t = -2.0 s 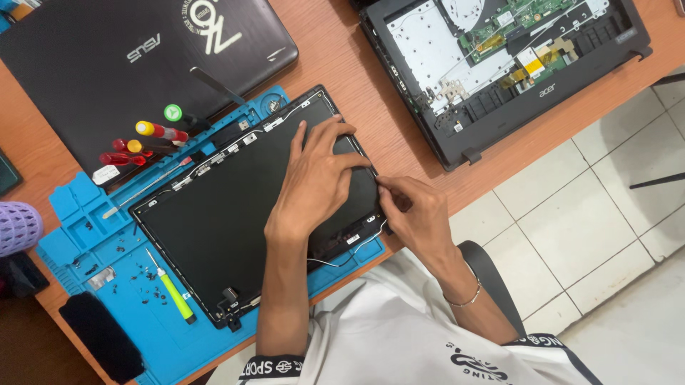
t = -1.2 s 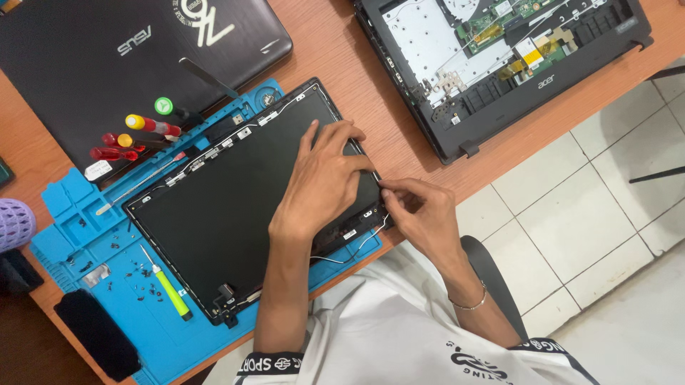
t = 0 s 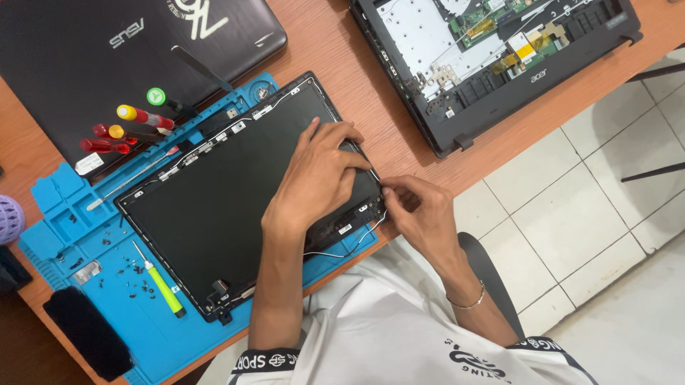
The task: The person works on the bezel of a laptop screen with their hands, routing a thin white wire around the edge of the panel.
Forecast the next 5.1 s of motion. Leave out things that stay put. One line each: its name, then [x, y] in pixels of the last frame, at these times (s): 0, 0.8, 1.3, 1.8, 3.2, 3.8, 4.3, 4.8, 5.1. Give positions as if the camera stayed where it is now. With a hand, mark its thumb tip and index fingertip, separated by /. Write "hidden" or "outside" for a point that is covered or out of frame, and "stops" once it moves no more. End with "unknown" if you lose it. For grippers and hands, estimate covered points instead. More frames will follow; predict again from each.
thin white wire: [365, 234] [369, 237] [371, 240] [374, 244] [384, 254] [390, 252] [385, 253] [370, 243] [368, 242]
left hand: [349, 168]/[366, 169] [351, 172]/[369, 176] [348, 180]/[371, 183] [351, 183]/[373, 184] [360, 187]/[373, 190] [364, 190]/[380, 192] [366, 191]/[380, 196] [362, 195]/[379, 198] [362, 195]/[380, 197]
right hand: [387, 190]/[384, 183] [388, 192]/[386, 184] [387, 198]/[385, 190] [386, 207]/[383, 194] [388, 214]/[384, 197] [397, 210]/[395, 197] [389, 223]/[389, 210] [384, 222]/[384, 229] [378, 227]/[379, 231]

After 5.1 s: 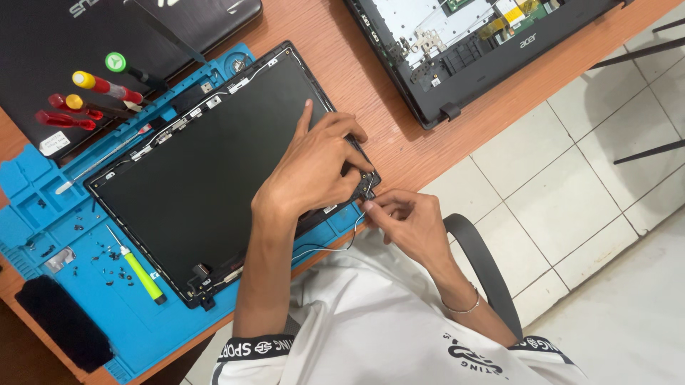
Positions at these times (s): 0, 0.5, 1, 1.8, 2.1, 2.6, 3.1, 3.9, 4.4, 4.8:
thin white wire: [358, 221] [367, 221] [369, 201] [358, 213] [360, 197] [359, 195] [357, 195] [363, 193] [365, 187] [363, 185]
left hand: [350, 171]/[369, 173] [349, 167]/[368, 173] [350, 164]/[360, 162] [363, 196]/[357, 193] [363, 209]/[355, 197] [356, 213]/[356, 199] [358, 209]/[353, 196] [356, 201]/[363, 180] [361, 193]/[362, 182] [360, 192]/[360, 188]
right hand: [368, 206]/[369, 211] [374, 208]/[378, 212] [363, 206]/[368, 207] [376, 187]/[377, 176] [370, 181]/[376, 174] [369, 179]/[370, 173] [373, 185]/[371, 176] stops

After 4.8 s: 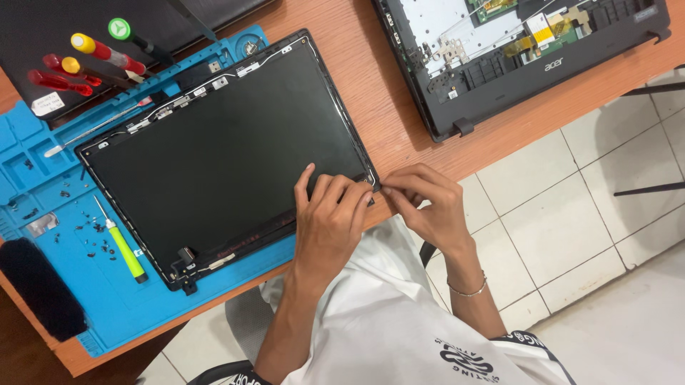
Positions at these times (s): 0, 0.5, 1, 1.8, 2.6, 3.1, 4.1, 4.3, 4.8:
left hand: [369, 195]/[370, 190] [371, 199]/[370, 192] [367, 201]/[366, 190] [359, 211]/[357, 202] [357, 193]/[373, 177] [369, 194]/[369, 179] [358, 191]/[363, 183] [359, 190]/[364, 180] [364, 192]/[371, 183]

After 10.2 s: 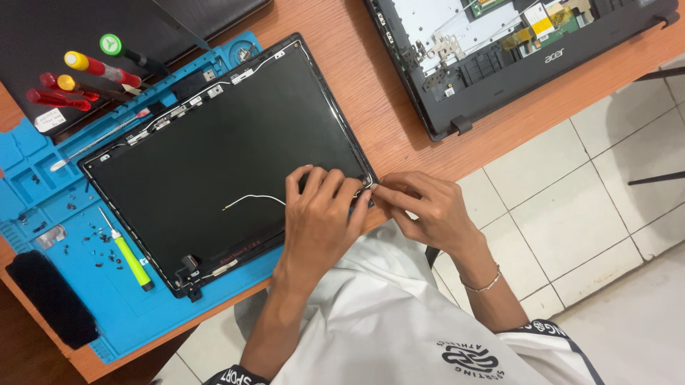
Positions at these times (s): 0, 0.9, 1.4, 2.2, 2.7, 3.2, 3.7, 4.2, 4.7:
left hand: [367, 193]/[358, 188] [344, 195]/[336, 199] [358, 196]/[351, 201] [352, 187]/[345, 189] [357, 184]/[352, 182] [356, 187]/[352, 185] [364, 201]/[354, 196] [351, 195]/[357, 185] [353, 204]/[359, 188]

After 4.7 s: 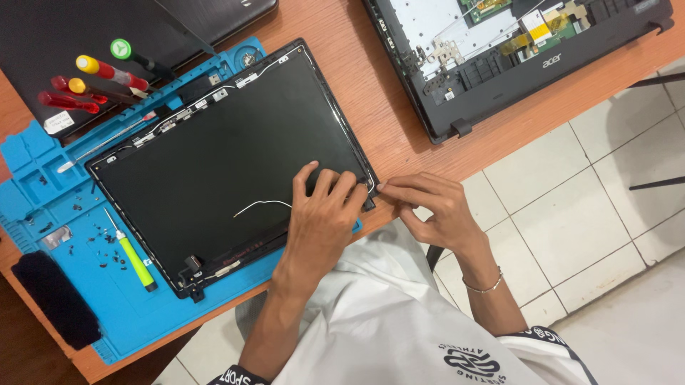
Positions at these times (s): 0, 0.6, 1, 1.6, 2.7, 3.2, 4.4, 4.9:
left hand: [354, 206]/[361, 190] [351, 202]/[360, 189] [358, 202]/[365, 192] [368, 200]/[366, 194] [355, 187]/[357, 181] [361, 182]/[363, 179] [357, 191]/[362, 184] [351, 196]/[364, 191]

